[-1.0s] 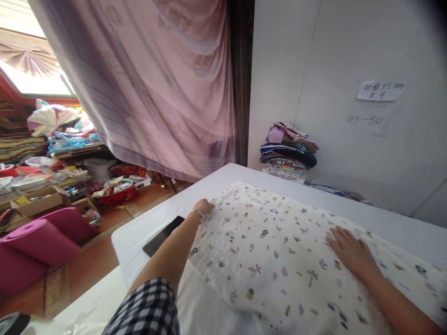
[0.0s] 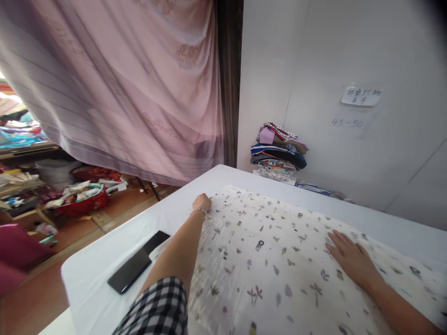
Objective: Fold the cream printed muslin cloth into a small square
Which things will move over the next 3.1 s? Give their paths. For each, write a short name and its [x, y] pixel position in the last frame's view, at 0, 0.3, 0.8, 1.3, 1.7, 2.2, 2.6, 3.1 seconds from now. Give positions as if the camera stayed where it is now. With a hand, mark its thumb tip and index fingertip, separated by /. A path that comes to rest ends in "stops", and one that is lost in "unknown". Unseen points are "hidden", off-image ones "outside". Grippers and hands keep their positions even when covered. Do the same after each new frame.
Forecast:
cream printed muslin cloth: [300, 261] [299, 260] [301, 261] [304, 266] [298, 264] [307, 271] [344, 315] outside
left hand: [211, 200]/[207, 199] [216, 194]/[211, 197] [219, 191]/[217, 191] [224, 188]/[222, 188] [235, 211]/[233, 202] [161, 281]/[162, 268] [158, 257]/[158, 242] [147, 252]/[153, 244]

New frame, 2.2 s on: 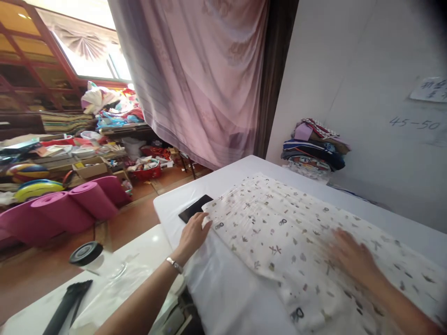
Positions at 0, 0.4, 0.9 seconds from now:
cream printed muslin cloth: [321, 244] [348, 275] [390, 318]
left hand: [210, 221]/[209, 214] [207, 207]/[206, 199] [199, 203]/[202, 200]
right hand: [330, 245]/[329, 231] [297, 328]/[292, 287] outside/[305, 327]

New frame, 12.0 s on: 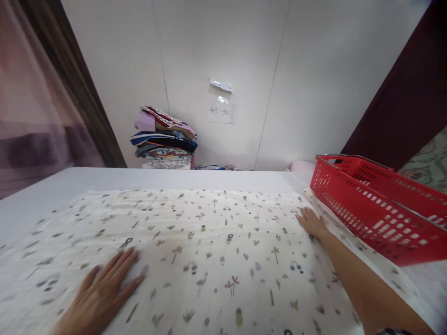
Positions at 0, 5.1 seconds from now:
cream printed muslin cloth: [199, 251] [205, 243]
right hand: [299, 216]/[302, 210] [314, 216]/[318, 212]

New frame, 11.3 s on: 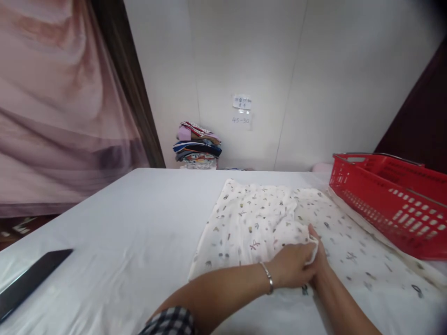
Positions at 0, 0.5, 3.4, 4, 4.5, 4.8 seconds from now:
cream printed muslin cloth: [293, 231] [290, 233] [227, 240] stops
left hand: [315, 271]/[318, 255] [226, 246]/[229, 237] [227, 244]/[229, 228] stops

